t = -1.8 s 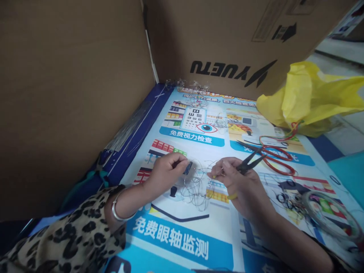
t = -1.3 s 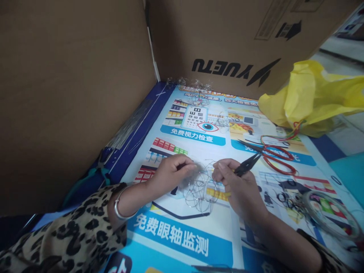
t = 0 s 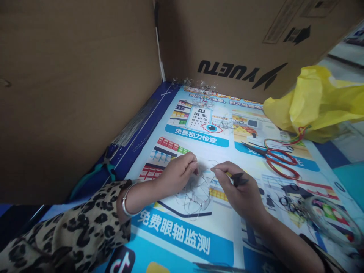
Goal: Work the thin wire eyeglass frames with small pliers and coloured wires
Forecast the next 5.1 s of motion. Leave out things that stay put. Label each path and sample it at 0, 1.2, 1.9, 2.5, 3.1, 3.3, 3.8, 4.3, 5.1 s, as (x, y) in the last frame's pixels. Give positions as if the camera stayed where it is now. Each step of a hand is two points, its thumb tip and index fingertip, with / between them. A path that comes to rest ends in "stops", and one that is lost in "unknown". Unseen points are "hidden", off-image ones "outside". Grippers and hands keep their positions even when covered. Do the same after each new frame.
small needle-nose pliers with yellow handles: (238, 180) (220, 204) (217, 207) (219, 206) (221, 202) (221, 201) (224, 194) (225, 195) (225, 179)
left hand: (198, 162)/(197, 171) (199, 165)/(197, 174) (199, 165)/(196, 173) (199, 167)/(196, 172) (194, 176)/(199, 177) (197, 175)/(201, 178) (195, 174)/(200, 180) stops
right hand: (216, 172)/(214, 175) (212, 182)/(203, 180) (210, 183)/(205, 182) (212, 182)/(208, 181) (216, 179)/(213, 178) (217, 179)/(212, 179) (218, 177)/(213, 178) (218, 177)/(214, 178) (215, 171)/(210, 173)

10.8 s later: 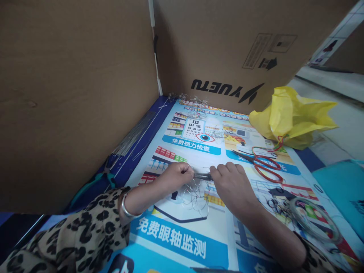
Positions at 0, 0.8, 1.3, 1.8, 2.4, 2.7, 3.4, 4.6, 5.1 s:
right hand: (217, 176)/(212, 171) (218, 176)/(212, 170) (219, 175)/(213, 167) (219, 174)/(214, 168) (219, 174)/(215, 167) (220, 174)/(215, 168) (220, 178)/(214, 177) (222, 177)/(219, 180) (222, 178)/(218, 182)

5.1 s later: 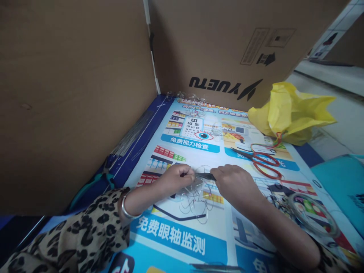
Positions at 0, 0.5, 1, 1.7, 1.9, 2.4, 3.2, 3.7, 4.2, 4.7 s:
small needle-nose pliers with yellow handles: (209, 176) (209, 175) (210, 176) (209, 177) (209, 177) (207, 176) (205, 176) (205, 177) (222, 171) (215, 174)
right hand: (220, 176)/(217, 179) (221, 176)/(217, 179) (222, 175)/(220, 179) (220, 175)/(216, 173) (220, 175)/(217, 175) (221, 177)/(217, 177) (219, 178)/(214, 177) (218, 179)/(214, 180) (233, 172)/(227, 173) (224, 172)/(220, 173)

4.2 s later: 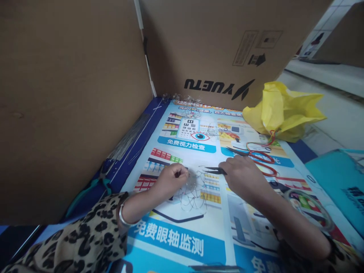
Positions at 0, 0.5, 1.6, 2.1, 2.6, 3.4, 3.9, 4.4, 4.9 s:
small needle-nose pliers with yellow handles: (219, 171) (212, 174) (213, 175) (213, 175) (213, 175) stops
left hand: (185, 176)/(185, 180) (188, 178)/(187, 183) (186, 176)/(186, 181) (186, 175)/(185, 181) (188, 178)/(191, 177) (189, 176)/(192, 173) (199, 171)/(199, 173) stops
right hand: (229, 171)/(224, 172) (221, 171)/(217, 173) (220, 170)/(218, 172) (220, 170)/(218, 173) (219, 175)/(215, 175) (219, 174)/(215, 174) (220, 174)/(217, 176) stops

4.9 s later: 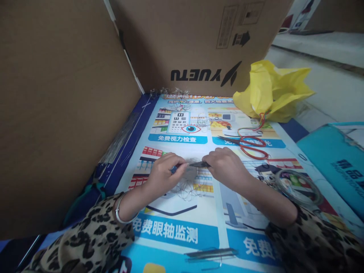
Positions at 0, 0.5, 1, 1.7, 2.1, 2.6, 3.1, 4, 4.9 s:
small needle-nose pliers with yellow handles: (202, 164) (203, 163) (199, 169) (199, 169) stops
right hand: (211, 163)/(209, 166) (208, 165)/(206, 163) (209, 167)/(208, 168) (208, 170)/(207, 170) (210, 168)/(207, 172) (208, 169)/(207, 171) (206, 169)/(206, 173) stops

